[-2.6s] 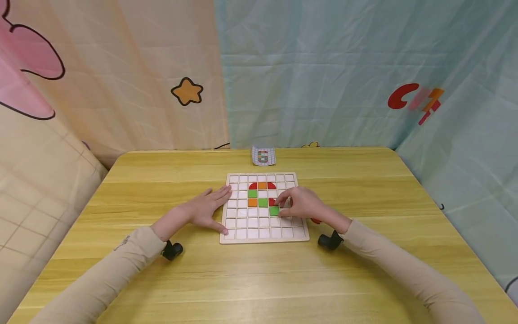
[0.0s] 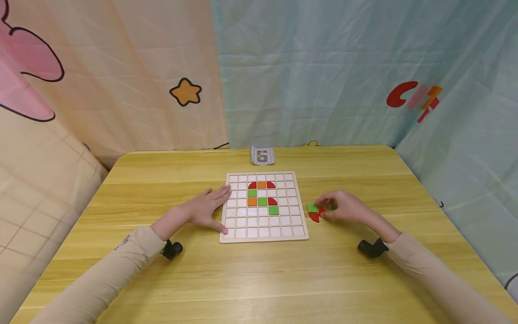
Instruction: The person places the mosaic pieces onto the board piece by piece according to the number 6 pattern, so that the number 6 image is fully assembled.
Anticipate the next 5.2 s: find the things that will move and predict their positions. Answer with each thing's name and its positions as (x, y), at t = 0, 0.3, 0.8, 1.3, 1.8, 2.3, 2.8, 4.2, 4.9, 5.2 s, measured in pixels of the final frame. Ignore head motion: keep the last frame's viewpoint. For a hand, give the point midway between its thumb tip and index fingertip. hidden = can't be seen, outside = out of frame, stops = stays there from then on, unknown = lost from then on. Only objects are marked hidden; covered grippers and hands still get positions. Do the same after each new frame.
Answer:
red quarter-circle tile: (321, 212) (322, 208) (322, 212) (321, 211) (321, 208) (312, 206) (302, 206) (277, 218) stops
right hand: (317, 212) (318, 209) (322, 213) (321, 214) (321, 212) (311, 209) (300, 209) (276, 221) stops

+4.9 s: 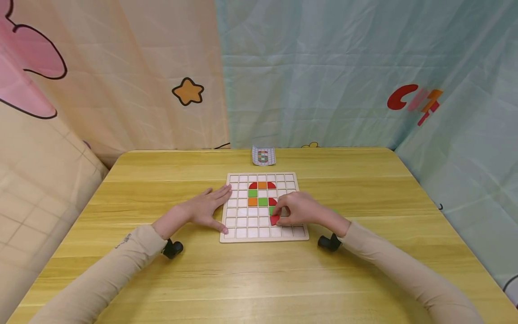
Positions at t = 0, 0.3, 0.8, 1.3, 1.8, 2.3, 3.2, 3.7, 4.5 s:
right hand: (273, 222) (273, 222) (273, 222) (282, 212) (300, 202) (314, 204) (314, 209) (312, 209) (310, 206)

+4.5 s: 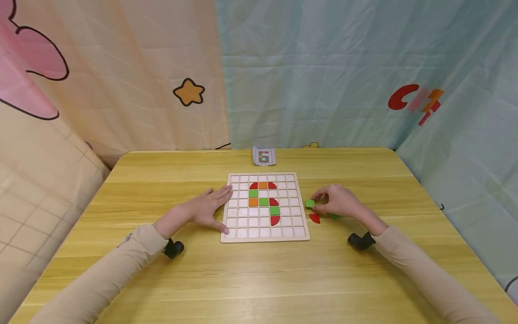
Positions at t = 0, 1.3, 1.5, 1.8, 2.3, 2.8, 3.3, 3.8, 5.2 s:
green square tile: (310, 203) (284, 202) (279, 206) (274, 210) (268, 216) (265, 220) stops
right hand: (311, 206) (284, 206) (279, 210) (274, 213) (269, 220) (266, 223) (265, 224) (266, 222) (308, 215)

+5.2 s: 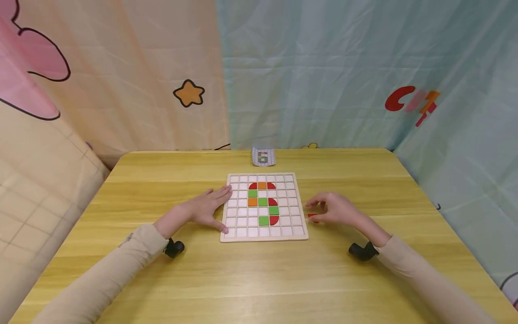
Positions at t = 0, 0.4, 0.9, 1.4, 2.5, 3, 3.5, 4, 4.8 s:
red quarter-circle tile: (312, 217) (312, 217) (313, 217) (313, 216) (296, 202) (280, 206) (267, 209) (258, 215) (253, 220)
right hand: (307, 215) (314, 219) (314, 221) (314, 220) (295, 207) (279, 210) (266, 214) (258, 220) (253, 224)

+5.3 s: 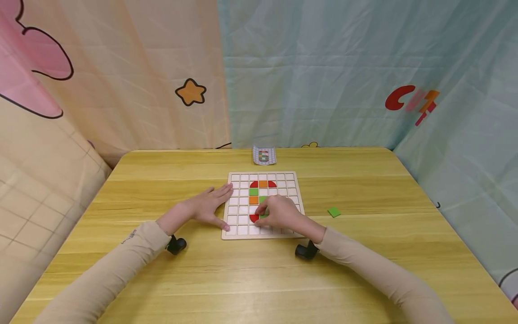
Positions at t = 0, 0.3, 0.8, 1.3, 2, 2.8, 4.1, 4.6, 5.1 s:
green square tile: (334, 212) (334, 212) (334, 212) (334, 212) (334, 212) (334, 212) (331, 210) (322, 209) (310, 203)
right hand: (253, 221) (254, 221) (253, 221) (263, 213) (299, 206) (330, 208) (333, 213) (324, 211) (312, 205)

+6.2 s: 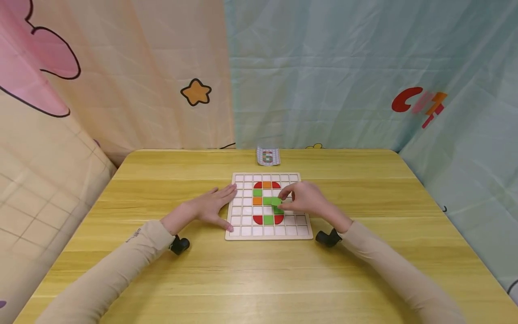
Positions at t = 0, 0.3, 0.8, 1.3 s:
green square tile: (276, 202) (268, 204) (259, 208) (258, 209)
right hand: (278, 205) (268, 209) (260, 211) (258, 212)

